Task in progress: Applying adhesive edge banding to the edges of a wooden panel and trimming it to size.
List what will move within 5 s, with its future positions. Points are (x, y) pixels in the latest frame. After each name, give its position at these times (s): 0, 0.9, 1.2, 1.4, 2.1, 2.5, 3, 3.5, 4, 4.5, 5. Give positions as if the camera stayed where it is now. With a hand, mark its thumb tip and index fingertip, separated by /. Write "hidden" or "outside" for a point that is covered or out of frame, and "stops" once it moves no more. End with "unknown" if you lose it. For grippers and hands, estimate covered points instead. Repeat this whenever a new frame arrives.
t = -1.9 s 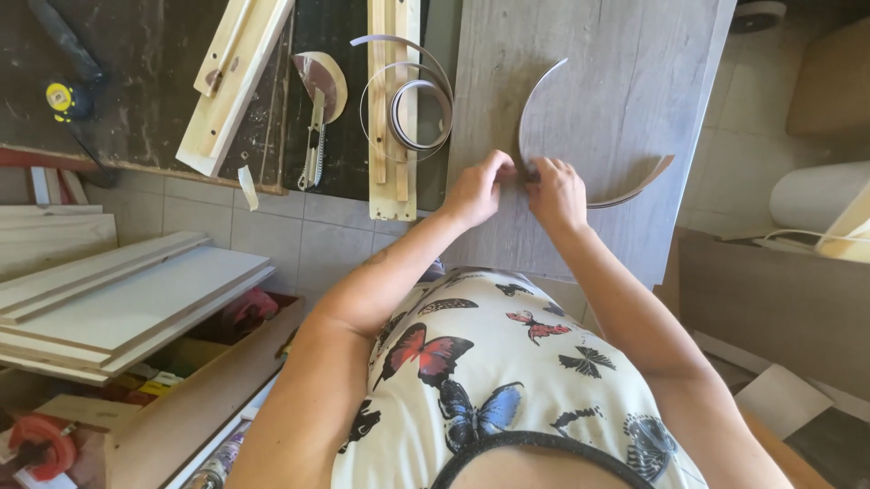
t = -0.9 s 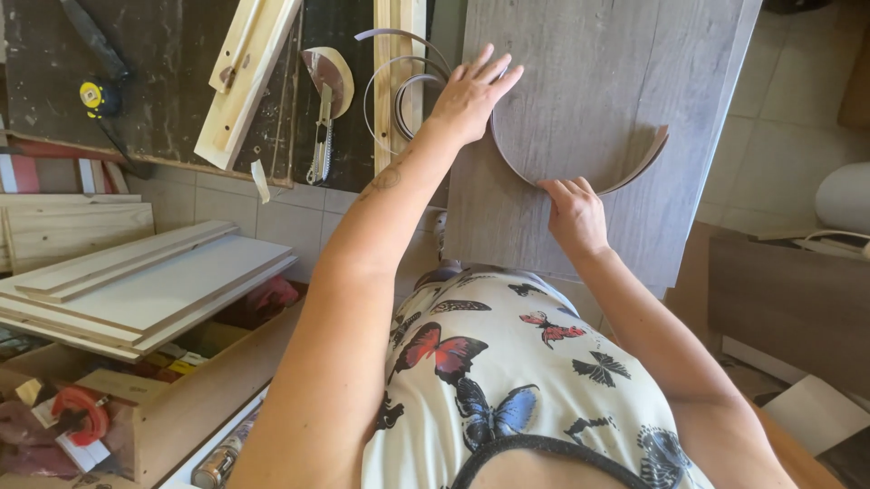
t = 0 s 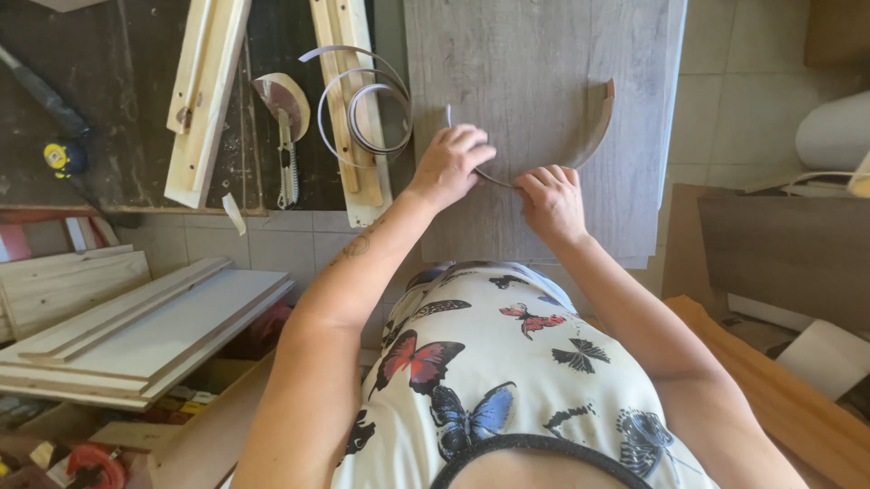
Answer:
bunch of short curved edge banding strips: (527, 186) (527, 190) (526, 192) (527, 191) (512, 176) (481, 179) (450, 224) (397, 251) (306, 277) (77, 281) outside
left hand: (479, 182)/(487, 165) (459, 165)/(463, 128) (449, 150)/(469, 114) (453, 153)/(470, 128) (471, 152)/(461, 178) (404, 192)/(387, 197) (365, 247)/(358, 268) (317, 279)/(325, 280) (208, 310)/(220, 305) (109, 316)/(124, 331) (22, 173)/(11, 171)
right hand: (519, 190)/(520, 188) (517, 196)/(515, 189) (518, 193)/(515, 192) (516, 196)/(514, 192) (540, 180)/(556, 188) (572, 168)/(589, 177) (534, 201)/(538, 186) (482, 234)/(477, 213) (410, 256)/(416, 239) (446, 229)/(455, 231) (441, 231)/(448, 234)

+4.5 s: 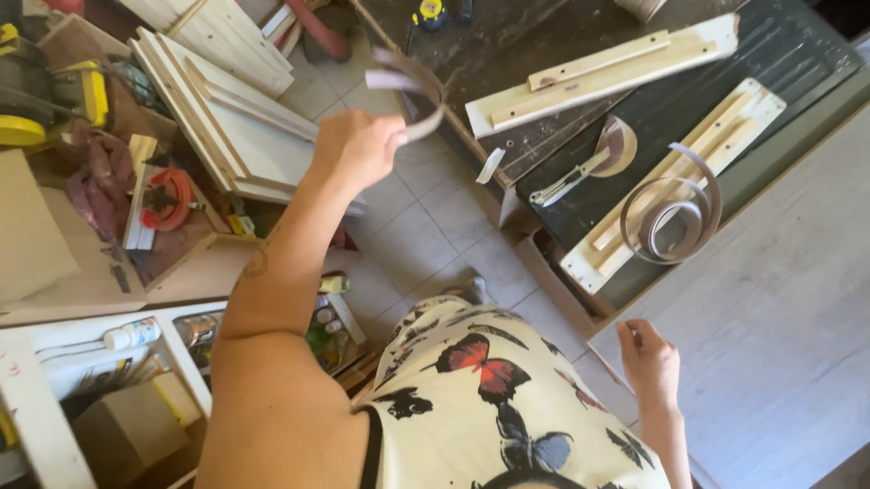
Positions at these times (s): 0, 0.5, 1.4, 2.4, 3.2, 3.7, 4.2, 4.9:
bunch of short curved edge banding strips: (432, 102) outside outside (515, 26) stops
long coiled edge banding strip: (672, 217) (672, 217) (672, 217) (669, 247) (624, 187) (664, 221) (658, 230) (702, 188)
left hand: (398, 138)/(390, 156) outside (471, 67)/(474, 40) (608, 286)/(632, 263) (600, 149)/(596, 147) (640, 309)/(658, 299) (659, 306)/(652, 299) (642, 159)/(652, 155)
right hand: (624, 330)/(625, 338) (615, 326)/(613, 333) (577, 272)/(584, 272) (634, 310)/(635, 310) (619, 336)/(622, 336) (634, 329)/(635, 328) (701, 385)/(709, 386) (614, 304)/(638, 287)

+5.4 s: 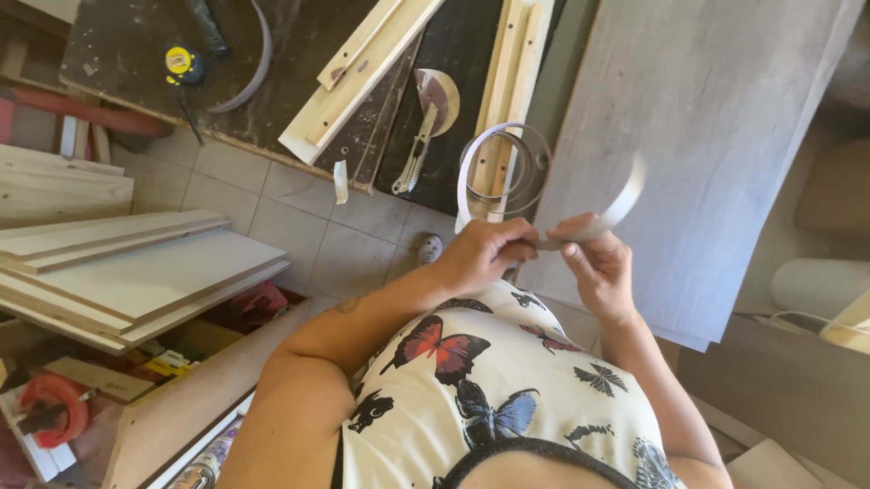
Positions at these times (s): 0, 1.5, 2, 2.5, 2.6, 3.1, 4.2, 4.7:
long coiled edge banding strip: (489, 183) (607, 164) (554, 211) (621, 363) (628, 372) (656, 351) (745, 194) (753, 115)
left hand: (529, 250)/(536, 246) (607, 145)/(594, 147) (538, 215)/(527, 204) (639, 394)/(631, 390) (647, 410)/(634, 404) (593, 418)/(583, 423) (716, 312)/(701, 315) (750, 242)/(743, 256)
right hand: (557, 259)/(553, 225) (728, 307)/(738, 304) unknown

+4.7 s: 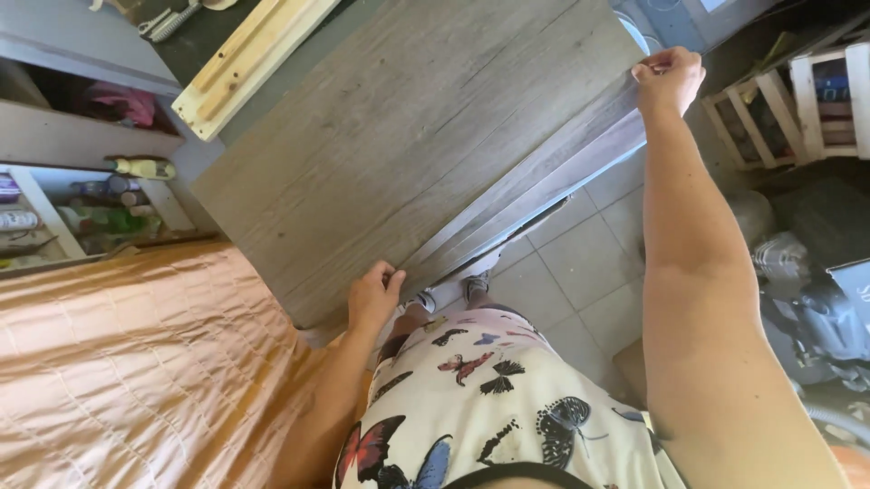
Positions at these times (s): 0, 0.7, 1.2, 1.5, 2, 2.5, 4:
long coiled edge banding strip: (510, 183) (511, 178) (452, 211) (456, 210) (494, 202) (489, 202) (498, 189)
left hand: (401, 270)/(397, 282) (387, 259)/(382, 272) (326, 281)/(319, 290) (324, 280)/(315, 287) (320, 302)/(313, 310) (317, 305)/(309, 313) (324, 299)/(318, 310)
right hand: (641, 71)/(646, 64) (702, 80)/(708, 73) unknown

